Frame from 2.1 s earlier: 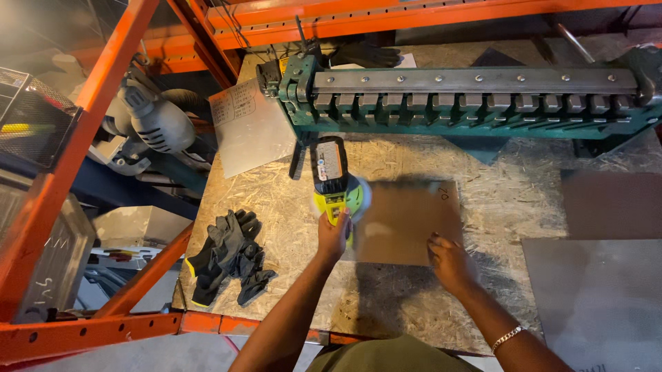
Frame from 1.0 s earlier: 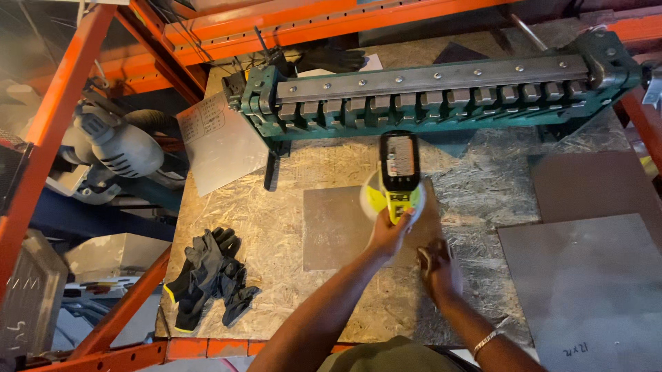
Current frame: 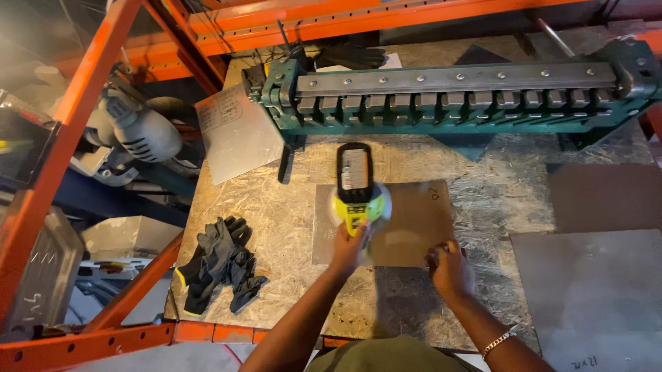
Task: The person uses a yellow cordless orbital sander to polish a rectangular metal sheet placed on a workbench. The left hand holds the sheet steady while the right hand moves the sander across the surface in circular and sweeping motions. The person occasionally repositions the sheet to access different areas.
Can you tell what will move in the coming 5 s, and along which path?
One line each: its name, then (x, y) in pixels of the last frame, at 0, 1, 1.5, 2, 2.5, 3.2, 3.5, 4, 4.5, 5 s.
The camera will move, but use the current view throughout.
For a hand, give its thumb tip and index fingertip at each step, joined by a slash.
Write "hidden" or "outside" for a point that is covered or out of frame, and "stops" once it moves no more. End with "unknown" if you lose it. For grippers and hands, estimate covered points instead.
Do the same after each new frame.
yellow cordless orbital sander: (357, 193) (385, 196) (441, 198) (394, 208) (323, 217) (358, 211) (389, 207) (428, 213) (429, 230) (374, 233)
left hand: (367, 221)/(365, 227) (399, 226)/(398, 230) (446, 232)/(447, 230) (400, 244)/(401, 243) (339, 247)/(342, 256) (376, 244)/(372, 253) (402, 240)/(400, 247) (375, 231)/(381, 226) (323, 227)/(326, 220) (314, 221)/(326, 218)
right hand: (427, 256)/(430, 257) (420, 278)/(426, 256) (417, 283)/(429, 257) (416, 282)/(427, 256) (416, 284)/(426, 257) (420, 285)/(425, 257) (433, 272)/(432, 254) (429, 242)/(431, 242) (437, 262)/(443, 270) (382, 261)/(389, 260)

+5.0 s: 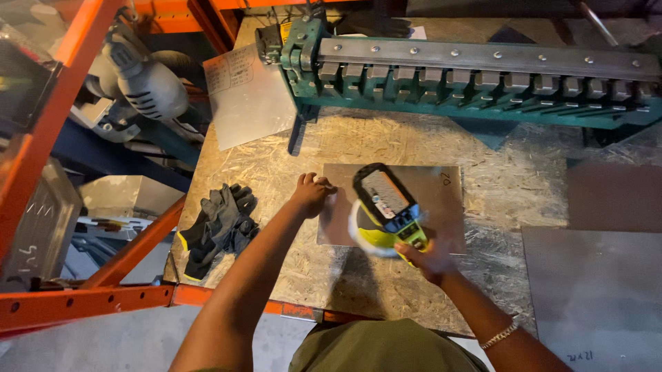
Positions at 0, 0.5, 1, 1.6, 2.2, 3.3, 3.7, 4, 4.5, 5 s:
yellow cordless orbital sander: (386, 213) (341, 220) (386, 220) (453, 210) (419, 172) (360, 161) (428, 168) (460, 179) (471, 227) (458, 178)
left hand: (322, 196)/(334, 194) (322, 181)/(327, 177) (321, 198)/(335, 194) (326, 218)/(337, 202) (336, 218)/(342, 201) (320, 204)/(316, 176) (333, 207)/(338, 191) (335, 207)/(339, 192) (336, 212)/(339, 188) (335, 207)/(341, 199)
right hand: (392, 242)/(399, 242) (358, 255)/(360, 247) (397, 261)/(403, 252) (453, 239)/(461, 257) (418, 196)/(426, 209) (363, 186)/(371, 196) (424, 190)/(432, 201) (462, 201)/(469, 219) (478, 263)/(481, 278) (454, 201)/(463, 224)

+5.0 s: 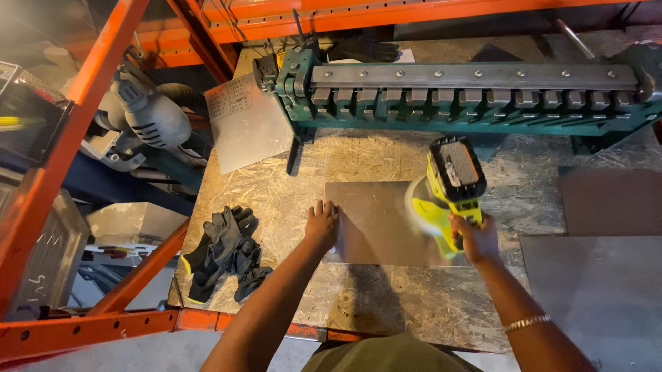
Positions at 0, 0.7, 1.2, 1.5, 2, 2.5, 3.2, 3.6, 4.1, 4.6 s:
yellow cordless orbital sander: (450, 189) (469, 235) (439, 201) (428, 179) (421, 228) (435, 213) (390, 201) (391, 240) (406, 213) (365, 180)
left hand: (334, 223)/(340, 215) (333, 227)/(338, 213) (333, 228)/(337, 214) (337, 223)/(340, 211) (334, 225)/(338, 212) (334, 225)/(339, 215) (338, 224)/(339, 208) (336, 226)/(336, 204) (336, 227)/(340, 207) (325, 215)/(323, 188)
right hand: (448, 212)/(458, 234) (469, 267)/(474, 285) (438, 230)/(445, 249) (425, 201)/(434, 219) (422, 263)/(430, 267) (436, 247)/(444, 260) (390, 227)/(407, 238) (402, 278)/(401, 275) (410, 242)/(419, 254) (367, 204)/(377, 219)

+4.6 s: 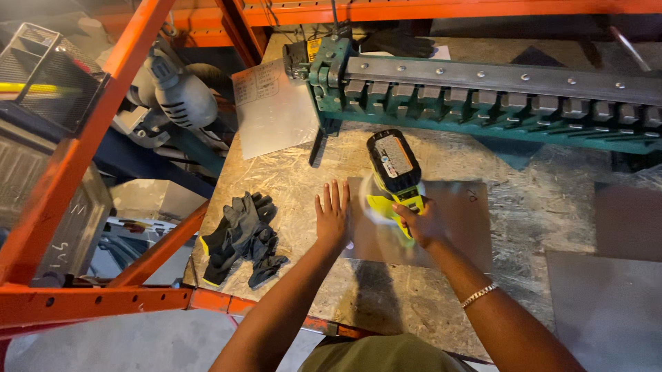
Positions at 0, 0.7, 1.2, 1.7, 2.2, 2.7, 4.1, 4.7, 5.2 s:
yellow cordless orbital sander: (393, 180) (390, 183) (476, 199) (467, 214) (399, 204) (387, 199) (382, 208) (364, 222) (413, 219)
left hand: (346, 211)/(348, 184) (343, 216)/(337, 191) (349, 219)/(355, 208) (348, 225)/(360, 207) (349, 245)/(351, 194) (349, 245)/(348, 183) (395, 243)/(384, 244) (376, 259)/(369, 266) (418, 259)/(408, 263)
right hand: (393, 204)/(401, 221) (393, 208)/(399, 214) (472, 219)/(479, 236) (463, 243)/(470, 266) (398, 228)/(406, 238) (389, 226)/(397, 237) (440, 267)/(464, 221) (442, 260)/(463, 220) (461, 260)/(464, 222)

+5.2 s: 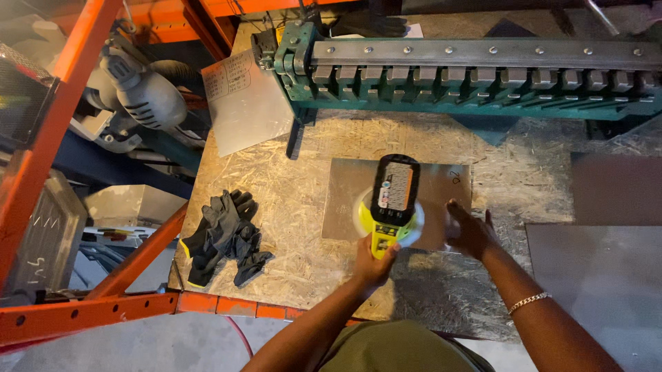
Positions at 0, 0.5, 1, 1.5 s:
yellow cordless orbital sander: (392, 205) (383, 172) (338, 165) (340, 209)
left hand: (400, 245)/(390, 250) (392, 207)/(383, 210) (345, 191)/(342, 201) (350, 246)/(345, 255)

